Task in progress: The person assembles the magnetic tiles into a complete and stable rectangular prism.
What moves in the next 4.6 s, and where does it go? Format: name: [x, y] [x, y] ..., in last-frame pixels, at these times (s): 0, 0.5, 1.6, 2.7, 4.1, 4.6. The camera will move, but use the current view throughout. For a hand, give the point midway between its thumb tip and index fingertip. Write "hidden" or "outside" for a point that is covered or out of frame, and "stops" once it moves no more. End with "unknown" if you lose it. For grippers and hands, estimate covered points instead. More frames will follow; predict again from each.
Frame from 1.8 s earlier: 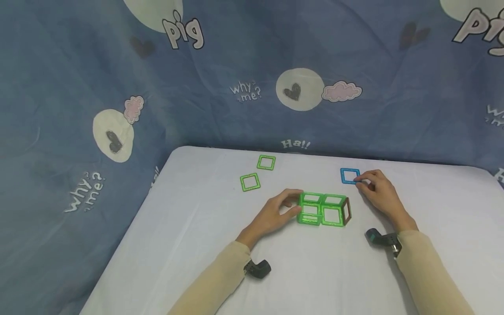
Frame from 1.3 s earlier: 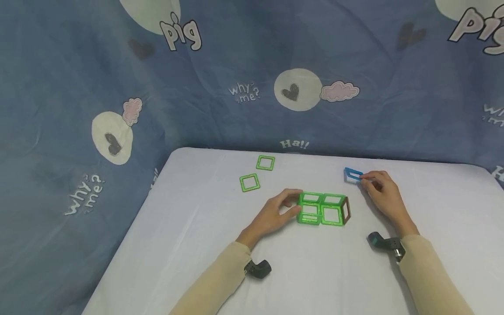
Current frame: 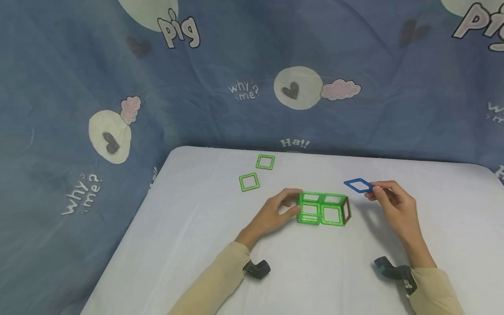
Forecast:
blue square magnetic tile: [359, 186] [357, 189] [347, 202] [339, 213] [333, 220] [333, 220]
right hand: [364, 187] [362, 189] [351, 200] [341, 209] [335, 216] [333, 218]

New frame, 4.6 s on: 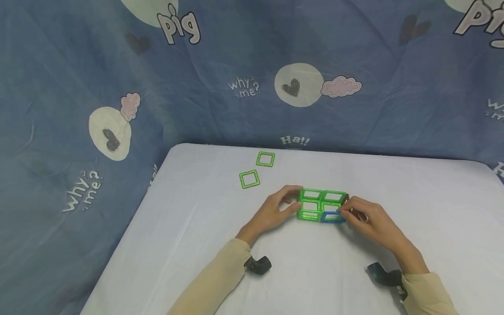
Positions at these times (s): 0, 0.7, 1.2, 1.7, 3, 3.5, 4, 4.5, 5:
left hand: [294, 196] [294, 196] [295, 196] [295, 196] [295, 196] [295, 196] [293, 194] [274, 185] [251, 180]
right hand: [333, 215] [333, 216] [347, 198] [342, 210] [337, 217] stops

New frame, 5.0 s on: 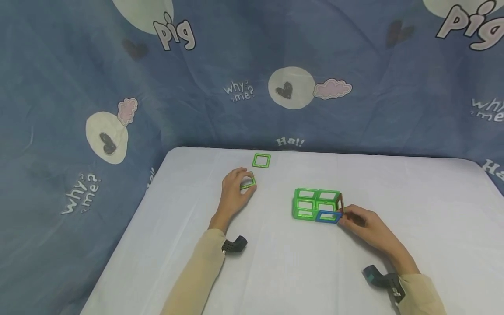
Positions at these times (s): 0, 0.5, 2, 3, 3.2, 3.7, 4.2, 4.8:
green square magnetic tile: [247, 180] [246, 181] [259, 183] [282, 184] [290, 187] [303, 191] [316, 195] [326, 198]
left hand: [247, 181] [245, 180] [257, 182] [280, 185] [288, 187] [301, 191] [316, 194] [325, 197]

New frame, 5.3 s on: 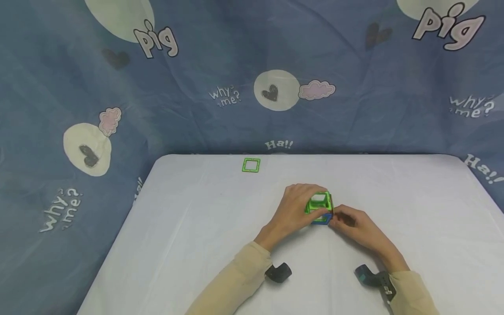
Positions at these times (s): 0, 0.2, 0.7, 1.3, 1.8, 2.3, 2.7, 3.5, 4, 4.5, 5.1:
left hand: [320, 202] [320, 201] [320, 203] [319, 204] [319, 206] [319, 208] [319, 208] [319, 207] [314, 196] [288, 179] [261, 170]

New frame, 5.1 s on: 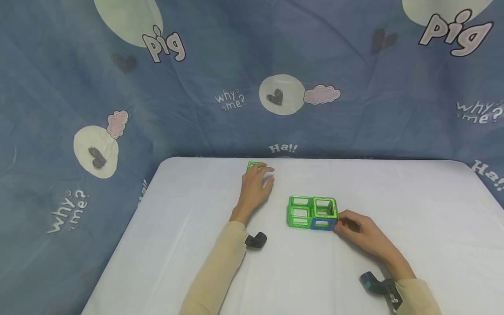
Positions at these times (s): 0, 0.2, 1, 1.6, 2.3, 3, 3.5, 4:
green square magnetic tile: [255, 167] [258, 169] [259, 171] [260, 172] [262, 174] [272, 175] [280, 179] [285, 185]
left hand: [266, 174] [258, 170] [251, 170] [251, 171] [256, 172] [266, 174] [273, 178] [276, 183]

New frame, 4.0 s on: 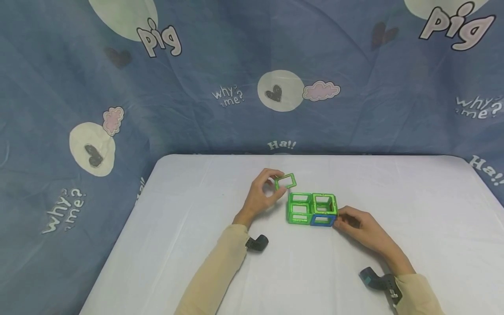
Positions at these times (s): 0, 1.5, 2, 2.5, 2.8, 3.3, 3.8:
green square magnetic tile: [285, 183] [299, 198] [300, 200] stops
left hand: [276, 181] [291, 198] [293, 201] stops

